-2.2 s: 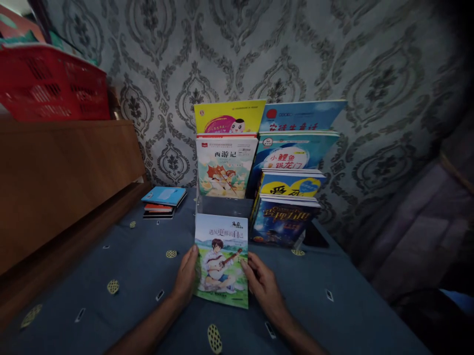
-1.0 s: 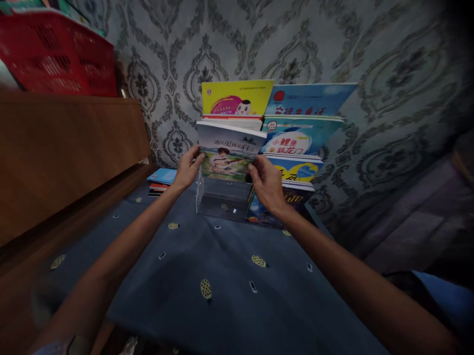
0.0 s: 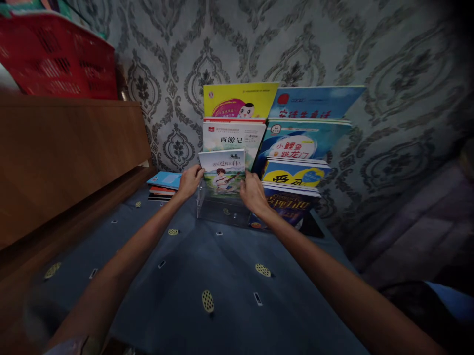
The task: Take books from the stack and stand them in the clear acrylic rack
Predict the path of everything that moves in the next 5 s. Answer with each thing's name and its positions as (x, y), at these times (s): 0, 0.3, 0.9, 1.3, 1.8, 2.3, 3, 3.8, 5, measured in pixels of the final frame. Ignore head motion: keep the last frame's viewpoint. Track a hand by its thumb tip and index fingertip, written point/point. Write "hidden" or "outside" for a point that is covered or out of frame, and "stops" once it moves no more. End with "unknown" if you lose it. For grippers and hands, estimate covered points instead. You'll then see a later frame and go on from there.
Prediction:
book with guitar-playing boy on cover: (223, 177) (223, 180) (222, 181) (222, 183) stops
blue-backed book with girl in hat on cover: (165, 179) (165, 179) (165, 179) (165, 179) (165, 179) (168, 179) (169, 182) (164, 225) (204, 271)
left hand: (203, 170)/(203, 176) (202, 167)/(203, 172) (202, 169)/(203, 170) (203, 169)/(202, 176) (203, 173)/(202, 180) (178, 189)/(176, 187) (179, 193)/(175, 189) (168, 251)/(172, 239) (175, 317)/(203, 268)
right hand: (242, 180)/(238, 172) (238, 187)/(238, 175) (238, 190)/(237, 175) (237, 190)/(238, 173) (237, 196)/(239, 181) (238, 207)/(240, 190) (233, 246)/(226, 236) (231, 253)/(221, 245) (216, 269)/(210, 251)

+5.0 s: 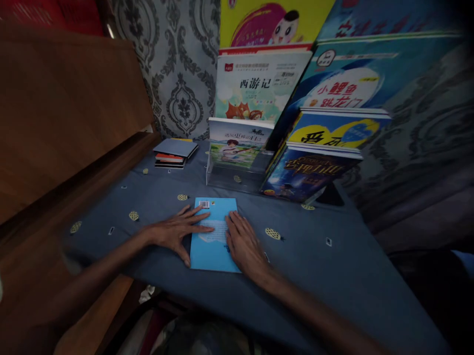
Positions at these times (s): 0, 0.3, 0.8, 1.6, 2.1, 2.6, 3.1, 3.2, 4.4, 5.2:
blue-backed book with girl in hat on cover: (216, 233) (218, 230) (219, 229) (217, 237) (216, 236) (217, 233) (216, 235) (215, 235) (221, 214) (225, 214)
left hand: (188, 268)/(214, 230) (198, 227)/(205, 218) (199, 211)/(197, 209) (218, 212)/(216, 210) (242, 235)/(236, 230) (241, 226)/(232, 232) (243, 235)/(235, 233) (238, 236)/(234, 231) (216, 202)/(219, 192) (233, 248)/(234, 239)
right hand: (227, 232)/(221, 215) (204, 226)/(199, 210) (198, 218)/(200, 200) (253, 216)/(244, 206) (262, 213)/(252, 203) (268, 211)/(257, 201) (252, 224)/(240, 214) (250, 224)/(240, 215) (234, 201)/(230, 192) (241, 225)/(230, 219)

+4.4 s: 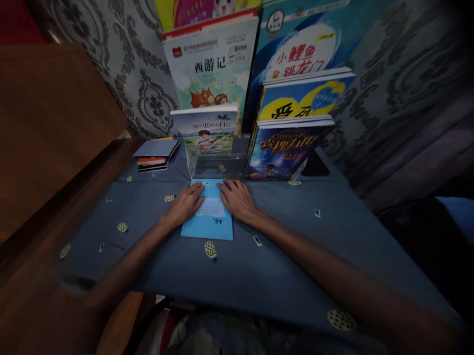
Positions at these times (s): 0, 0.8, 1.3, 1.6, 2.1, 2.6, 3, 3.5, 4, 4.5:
blue-backed book with girl in hat on cover: (208, 208) (208, 207) (208, 207) (208, 208) (207, 209) (207, 212) (215, 269) (213, 251) (218, 199) (219, 213)
left hand: (202, 197)/(205, 187) (223, 240)/(224, 231) (222, 241)/(224, 232) (200, 218)/(205, 209) (186, 238)/(192, 223) (192, 254)/(198, 217) (187, 318)/(198, 279) (177, 293)/(194, 255) (194, 200)/(200, 204) (200, 212)/(190, 223)
right hand: (220, 193)/(215, 184) (229, 215)/(218, 212) (233, 241)/(222, 238) (231, 245)/(223, 238) (229, 242)/(222, 234) (222, 252)/(216, 225) (251, 319)/(227, 302) (254, 273)/(237, 260) (239, 213)/(240, 224) (236, 219)/(248, 234)

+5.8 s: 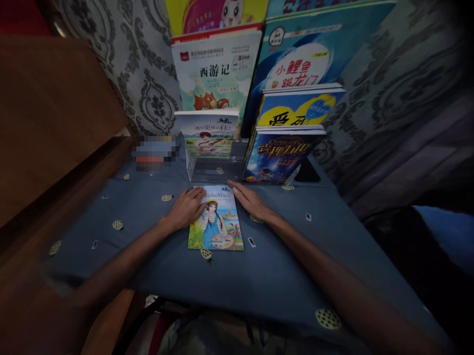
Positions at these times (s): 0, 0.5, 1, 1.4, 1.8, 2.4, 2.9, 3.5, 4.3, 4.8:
left hand: (206, 204)/(207, 193) (231, 212)/(240, 206) (232, 255)/(249, 249) (218, 227)/(233, 220) (198, 192)/(206, 189) (197, 194)/(207, 189) (197, 194)/(206, 190) (197, 193)/(206, 189) (198, 202)/(199, 190) (194, 198)/(191, 188)
right hand: (232, 189)/(225, 182) (234, 188)/(225, 181) (231, 190)/(225, 183) (231, 192)/(224, 184) (220, 203)/(215, 194) (193, 240)/(182, 233) (209, 256)/(195, 240) (221, 199)/(218, 188) (223, 235)/(226, 215) (224, 238)/(224, 214)

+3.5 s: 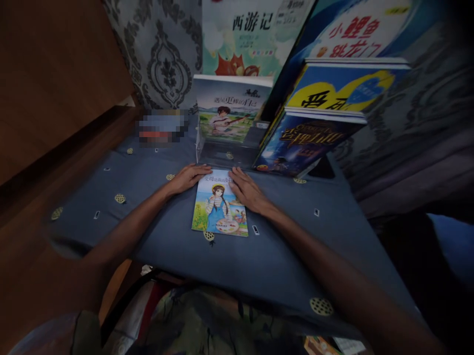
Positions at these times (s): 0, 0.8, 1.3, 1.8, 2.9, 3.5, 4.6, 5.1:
blue-backed book with girl in hat on cover: (221, 201) (218, 200) (219, 199) (212, 205) (201, 199) (204, 203) (208, 209) (215, 199)
left hand: (204, 175)/(214, 172) (203, 184)/(206, 172) (201, 180)/(198, 169) (203, 178)/(205, 176) (225, 202)/(220, 206) (204, 192)/(204, 187) (197, 195)/(197, 178) (199, 179)/(201, 174)
right hand: (228, 184)/(226, 173) (227, 220)/(232, 200) (229, 222)/(230, 200) (242, 208)/(239, 190) (251, 189)/(243, 176) (237, 204)/(228, 196) (224, 213)/(221, 200) (234, 196)/(233, 182)

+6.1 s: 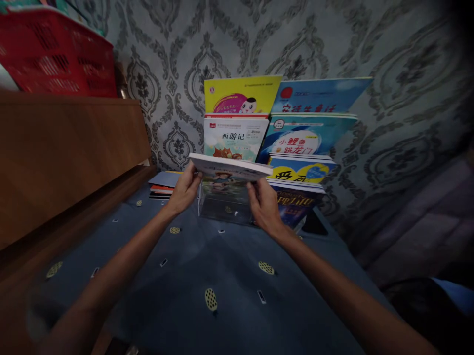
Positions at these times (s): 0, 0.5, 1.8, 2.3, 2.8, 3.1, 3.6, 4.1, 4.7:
blue-backed book with girl in hat on cover: (226, 181) (216, 223) (216, 220) (227, 169) (225, 179) (224, 180) (224, 176) stops
left hand: (205, 171)/(209, 161) (197, 215)/(199, 204) (197, 223)/(199, 216) (203, 163)/(204, 160) (204, 178)/(205, 174) (204, 177)/(205, 175) (205, 170)/(205, 169) stops
right hand: (248, 183)/(244, 184) (236, 223)/(234, 223) (235, 226)/(233, 226) (249, 164)/(247, 164) (243, 181)/(242, 177) (242, 183)/(240, 172) (243, 179)/(241, 171) (240, 181)/(240, 172) (239, 184)/(240, 171)

